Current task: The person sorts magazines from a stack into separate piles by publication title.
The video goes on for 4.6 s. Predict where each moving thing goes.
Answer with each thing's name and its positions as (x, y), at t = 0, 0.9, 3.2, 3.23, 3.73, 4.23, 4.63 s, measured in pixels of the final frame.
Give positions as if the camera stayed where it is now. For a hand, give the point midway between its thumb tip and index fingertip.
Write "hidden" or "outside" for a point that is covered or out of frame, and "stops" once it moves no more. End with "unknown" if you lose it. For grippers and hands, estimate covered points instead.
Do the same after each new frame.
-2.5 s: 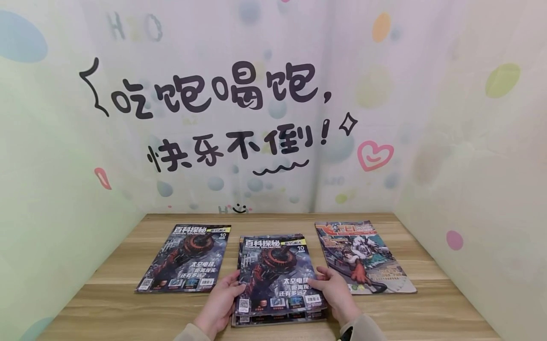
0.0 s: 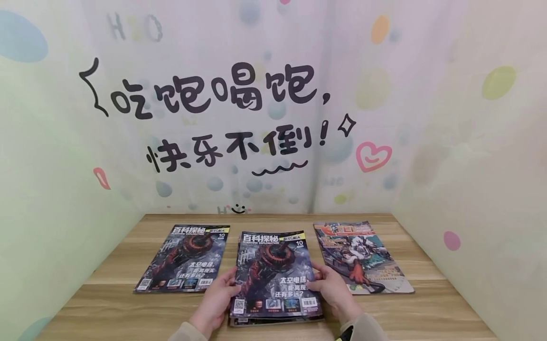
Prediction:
dark-covered science magazine: (274, 271) (250, 266) (175, 274) stops
left hand: (238, 277) (213, 272) unknown
right hand: (308, 273) (283, 267) (206, 281) (206, 281) (204, 279) (213, 274) (224, 269)

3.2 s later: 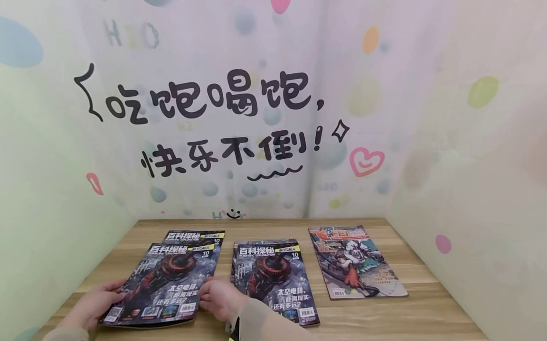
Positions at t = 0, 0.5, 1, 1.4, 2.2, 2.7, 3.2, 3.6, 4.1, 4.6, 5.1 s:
right hand: (201, 286) (199, 284) (208, 279) (219, 274) (266, 263) (293, 263) (302, 270) (305, 275) (306, 278) stops

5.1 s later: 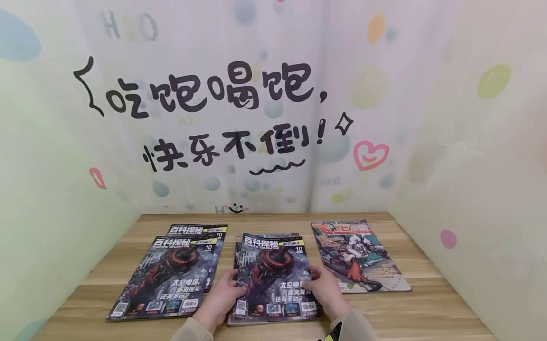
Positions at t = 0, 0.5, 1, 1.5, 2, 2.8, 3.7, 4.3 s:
left hand: (241, 277) (237, 278) (236, 277) (237, 276) (237, 276) (237, 277) (237, 277) (230, 275)

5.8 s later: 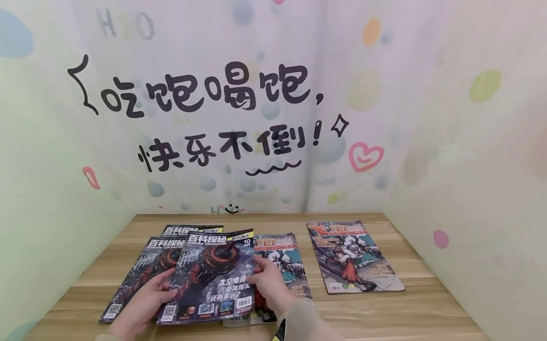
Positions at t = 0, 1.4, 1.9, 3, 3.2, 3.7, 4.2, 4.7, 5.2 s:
dark-covered science magazine: (214, 274) (174, 281) (168, 284) (166, 289) stops
orange-titled illustrated comic magazine: (275, 268) (275, 268) (275, 268) (275, 268) (275, 268) (275, 268) (275, 268) (275, 268) (267, 276)
left hand: (176, 279) (139, 288) unknown
right hand: (249, 267) (213, 277) (204, 283) (210, 281) (218, 279) (244, 269) (271, 262) (294, 262) (300, 268)

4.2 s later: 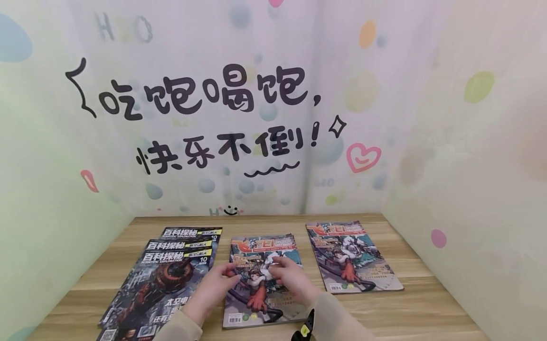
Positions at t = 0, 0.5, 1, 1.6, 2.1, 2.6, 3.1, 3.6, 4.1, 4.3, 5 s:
left hand: (237, 270) (238, 272) (236, 277) (234, 281) (233, 277) stops
right hand: (271, 263) (293, 263) (299, 269) stops

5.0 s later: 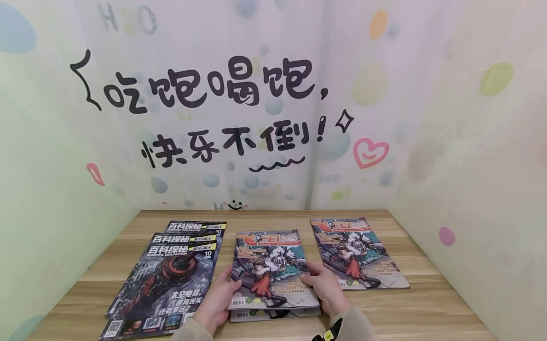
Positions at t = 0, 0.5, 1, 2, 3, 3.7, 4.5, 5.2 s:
orange-titled illustrated comic magazine: (272, 267) (272, 270) (272, 270) (272, 270) (280, 266) (311, 266) (349, 264) (362, 266)
left hand: (237, 272) (237, 274) (237, 276) (235, 277) (242, 273) (273, 271) (311, 270) (330, 272)
right hand: (303, 269) (302, 269) (304, 268) (304, 270) (313, 266) (341, 265) (377, 265) (390, 264)

